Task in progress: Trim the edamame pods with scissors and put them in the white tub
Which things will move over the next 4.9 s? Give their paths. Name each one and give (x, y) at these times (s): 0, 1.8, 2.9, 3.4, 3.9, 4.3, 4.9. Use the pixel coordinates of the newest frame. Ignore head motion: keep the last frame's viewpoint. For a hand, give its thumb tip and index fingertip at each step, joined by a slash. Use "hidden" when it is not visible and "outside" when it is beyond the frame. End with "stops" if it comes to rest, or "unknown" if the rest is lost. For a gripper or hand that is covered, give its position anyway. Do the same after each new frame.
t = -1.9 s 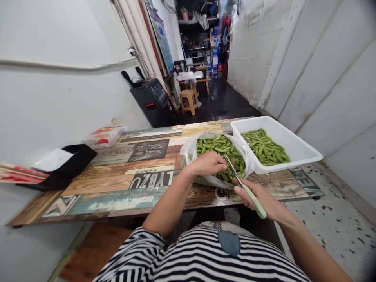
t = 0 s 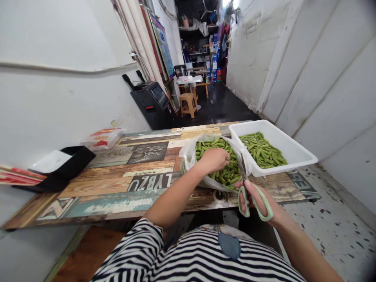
left hand: (228, 162)/(228, 162) (250, 133)/(244, 125) (231, 164)/(228, 165) (229, 159)/(228, 157) (233, 162)/(228, 162) (226, 160)/(226, 161) (225, 173)/(222, 172)
right hand: (244, 179)/(235, 186) (244, 180)/(234, 188) (234, 182)/(238, 196) (239, 178)/(234, 187) (235, 179)/(235, 193) (247, 179)/(238, 186) (242, 182)/(236, 190)

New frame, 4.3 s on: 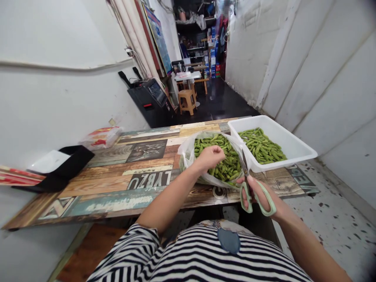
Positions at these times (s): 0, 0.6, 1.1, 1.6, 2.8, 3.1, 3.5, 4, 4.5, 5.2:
scissors with pale green handles: (247, 181) (245, 182) (241, 181) (240, 181) (239, 180) (238, 180) (239, 177) (240, 180) (244, 180) (245, 183)
left hand: (225, 156)/(225, 158) (224, 170)/(222, 169) (229, 161)/(230, 167) (228, 155)/(227, 157) (231, 154)/(225, 156) (229, 154)/(222, 158) (229, 154)/(223, 158) (230, 155)/(224, 163) (220, 146)/(218, 151) (225, 159)/(226, 157)
right hand: (246, 176)/(237, 182) (242, 179)/(235, 186) (233, 182)/(236, 193) (234, 182)/(236, 192) (237, 178)/(229, 186) (232, 179)/(227, 186) (233, 174)/(228, 182) (233, 180)/(233, 192) (241, 178)/(235, 184) (241, 180)/(235, 186)

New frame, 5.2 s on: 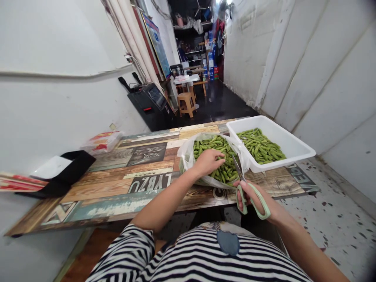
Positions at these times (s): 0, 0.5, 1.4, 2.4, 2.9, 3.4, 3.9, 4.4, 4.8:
scissors with pale green handles: (244, 183) (242, 183) (241, 181) (244, 176) (249, 180) (243, 182) (239, 181) (238, 179) (235, 184)
green edamame pod: (222, 158) (226, 158) (226, 153) (214, 150) hidden hidden hidden hidden hidden
green edamame pod: hidden hidden hidden hidden hidden (224, 156) (224, 160) (229, 159) (239, 129)
left hand: (224, 160)/(226, 158) (227, 159)/(227, 163) (225, 151)/(221, 154) (215, 155)/(216, 147) (227, 167)/(229, 165) (227, 159)/(229, 158) (227, 162)/(226, 162) (229, 157)/(225, 159) (238, 124)/(238, 123)
right hand: (240, 180)/(235, 187) (234, 184)/(237, 193) (238, 178)/(229, 186) (241, 172)/(233, 180) (245, 177)/(237, 183) (236, 182)/(238, 193) (230, 184)/(238, 194) (233, 178)/(229, 186) (231, 182)/(228, 192)

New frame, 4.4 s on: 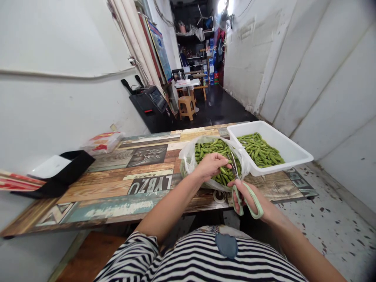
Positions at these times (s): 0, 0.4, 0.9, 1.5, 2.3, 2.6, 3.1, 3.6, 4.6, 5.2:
scissors with pale green handles: (239, 182) (236, 187) (252, 188) (238, 183) (239, 180) (245, 181) (250, 183) (246, 185) (240, 180) (242, 181)
green edamame pod: (230, 162) (239, 133) hidden hidden hidden hidden hidden hidden hidden hidden
green edamame pod: hidden hidden hidden (224, 164) (229, 161) (222, 154) hidden hidden hidden hidden
left hand: (230, 161)/(226, 162) (239, 128)/(239, 128) (235, 160)/(233, 160) (226, 166)/(226, 168) (230, 163)/(225, 161) (223, 155)/(219, 152) (237, 166)/(233, 167) (232, 162)/(232, 163) (233, 166)/(229, 164) (223, 171)/(222, 169)
right hand: (234, 180)/(230, 189) (232, 185)/(229, 195) (250, 184)/(242, 191) (231, 182)/(232, 194) (235, 177)/(229, 186) (243, 176)/(235, 186) (247, 179)/(238, 186) (239, 182)/(241, 197) (233, 180)/(235, 193) (240, 179)/(233, 186)

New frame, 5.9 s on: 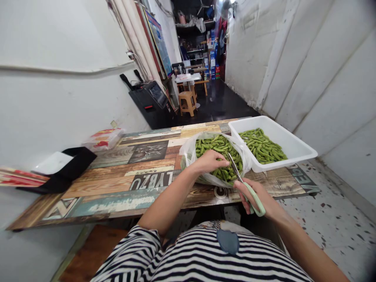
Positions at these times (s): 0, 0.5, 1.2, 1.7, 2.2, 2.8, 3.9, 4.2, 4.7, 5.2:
scissors with pale green handles: (242, 182) (242, 179) (246, 183) (245, 180) (242, 182) (243, 180) (240, 185) (252, 185) (249, 187) (241, 185)
left hand: (230, 164)/(228, 167) (234, 161)/(228, 158) (227, 169)/(224, 168) (230, 159)/(231, 158) (234, 157)/(227, 162) (234, 156)/(229, 155) (252, 135)/(252, 127) (228, 159)/(233, 153) (213, 174)/(217, 174) (224, 165)/(222, 165)
right hand: (234, 181)/(240, 193) (237, 178)/(232, 187) (242, 177)/(236, 183) (241, 178)/(237, 187) (236, 182)/(234, 189) (238, 177)/(240, 196) (232, 182)/(237, 199) (243, 185)/(246, 192) (242, 189)/(244, 197) (235, 183)/(239, 200)

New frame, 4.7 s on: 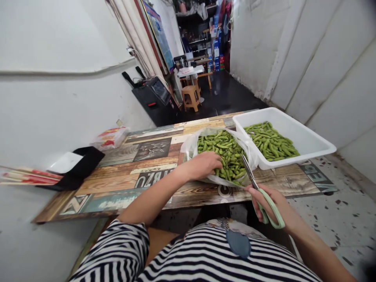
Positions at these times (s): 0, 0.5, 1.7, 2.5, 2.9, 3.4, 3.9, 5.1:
scissors with pale green handles: (256, 187) (246, 185) (245, 182) (248, 182) (246, 184) (246, 186) (246, 182) (251, 179)
green edamame pod: hidden hidden hidden hidden (218, 157) (228, 165) (230, 154) hidden
left hand: (217, 172)/(221, 173) (228, 163)/(226, 163) (234, 155)/(229, 155) (211, 147)/(210, 145) (223, 161)/(224, 162) (231, 168)/(231, 171) (227, 151)/(225, 151) (221, 166)/(224, 166)
right hand: (247, 189)/(250, 197) (240, 183)/(244, 201) (242, 179)/(237, 190) (242, 180)/(236, 185) (240, 183)/(238, 195) (239, 190)/(238, 189) (242, 180)/(234, 187) (248, 177)/(240, 183)

